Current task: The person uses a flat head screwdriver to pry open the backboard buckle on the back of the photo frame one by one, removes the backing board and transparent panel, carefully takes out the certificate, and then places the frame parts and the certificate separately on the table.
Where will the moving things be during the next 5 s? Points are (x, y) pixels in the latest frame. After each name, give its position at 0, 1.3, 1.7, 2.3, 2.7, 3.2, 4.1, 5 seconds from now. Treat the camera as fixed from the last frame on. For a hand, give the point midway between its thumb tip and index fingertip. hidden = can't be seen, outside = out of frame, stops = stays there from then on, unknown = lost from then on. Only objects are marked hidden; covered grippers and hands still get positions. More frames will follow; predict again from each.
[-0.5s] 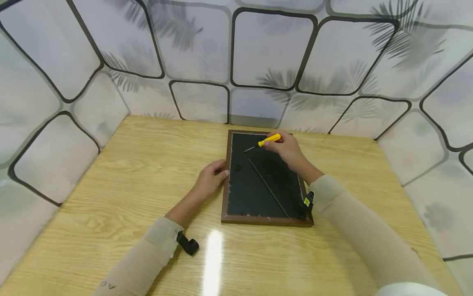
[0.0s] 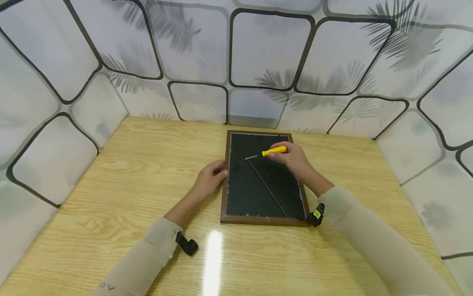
yellow-handled screwdriver: (268, 153) (256, 180) (255, 181) (255, 182) (254, 181) (250, 175) (239, 166) (231, 160)
right hand: (270, 152) (259, 180) (258, 182) (258, 183) (256, 182) (251, 176) (236, 168) (229, 163)

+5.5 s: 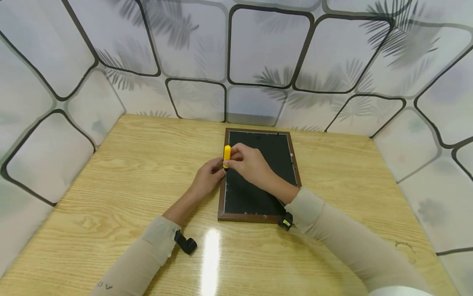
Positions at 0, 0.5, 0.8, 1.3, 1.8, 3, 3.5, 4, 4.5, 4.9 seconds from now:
yellow-handled screwdriver: (227, 157) (242, 165) (248, 170) (260, 170) (277, 157) (282, 172) (282, 182) (295, 163) (295, 173) (292, 186)
brown wooden photo frame: (261, 173) (261, 173) (261, 173) (261, 173) (261, 173) (263, 181) (267, 185) stops
black backing board with stand: (261, 173) (261, 173) (261, 173) (261, 173) (261, 173) (263, 180) (267, 184) stops
right hand: (226, 160) (242, 165) (251, 170) (264, 171) (281, 158) (286, 174) (288, 182) (299, 165) (300, 174) (297, 188)

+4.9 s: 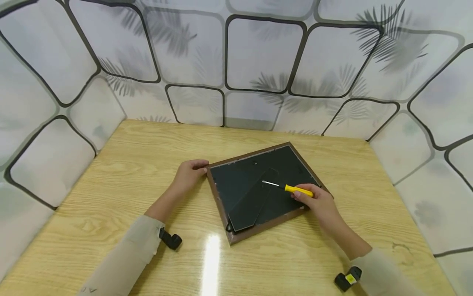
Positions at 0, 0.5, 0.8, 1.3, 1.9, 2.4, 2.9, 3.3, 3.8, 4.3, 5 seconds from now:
yellow-handled screwdriver: (289, 188) (286, 190) (296, 167) (295, 168) (297, 179) (281, 167) (258, 161) (245, 163) (241, 163) stops
left hand: (207, 165) (207, 162) (210, 176) (212, 180) (214, 172) stops
right hand: (294, 190) (292, 190) (300, 170) (300, 170) (302, 181) (286, 168) (261, 161) (249, 162) (244, 163) stops

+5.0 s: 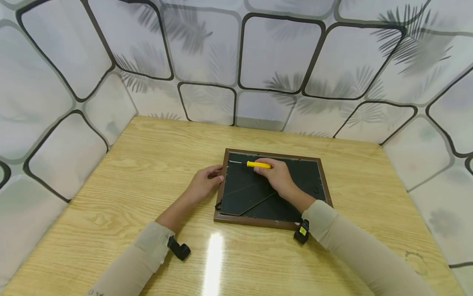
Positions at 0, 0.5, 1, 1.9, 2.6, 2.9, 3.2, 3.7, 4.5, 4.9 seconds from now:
yellow-handled screwdriver: (251, 164) (251, 164) (249, 160) (245, 153) (241, 149) (238, 147) (236, 146) (241, 147) (251, 161) (252, 163)

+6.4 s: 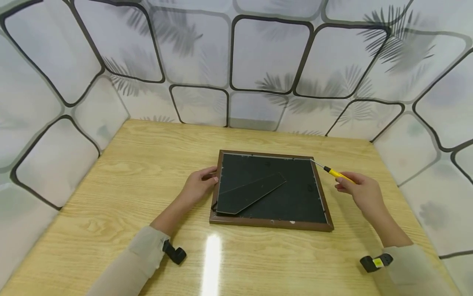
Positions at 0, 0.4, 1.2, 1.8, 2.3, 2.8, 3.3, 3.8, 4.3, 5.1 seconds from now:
yellow-handled screwdriver: (333, 173) (358, 182) (377, 193) (373, 195) stops
brown wooden photo frame: (269, 188) (269, 188) (269, 188) (269, 188) (269, 188) (269, 188) (269, 188) (267, 191) (260, 189) (255, 189)
black backing board with stand: (269, 187) (269, 187) (269, 187) (269, 187) (269, 187) (269, 187) (269, 187) (267, 190) (260, 188) (255, 188)
left hand: (217, 173) (216, 173) (215, 174) (214, 174) (215, 174) (214, 174) (215, 174) (214, 174) (207, 175) (204, 175)
right hand: (338, 175) (362, 186) (382, 198) (378, 200) (376, 200) (372, 191) (325, 182) (314, 181) (307, 178) (281, 174)

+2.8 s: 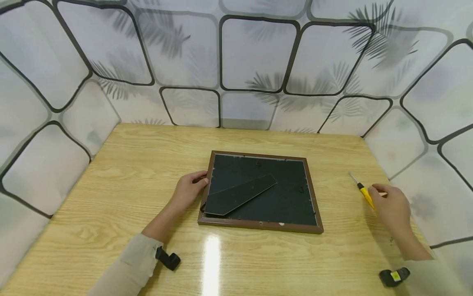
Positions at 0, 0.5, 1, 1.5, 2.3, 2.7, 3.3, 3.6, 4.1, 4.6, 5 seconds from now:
brown wooden photo frame: (260, 190) (260, 190) (260, 190) (253, 188) (249, 188) stops
black backing board with stand: (260, 189) (260, 189) (260, 189) (253, 188) (249, 187) (249, 187) (249, 187) (249, 187) (249, 186) stops
left hand: (208, 174) (208, 175) (207, 175) (200, 176) stops
right hand: (364, 186) (317, 179) (307, 178) (300, 175) (274, 172) (261, 176) (258, 177) (258, 177) (258, 175) stops

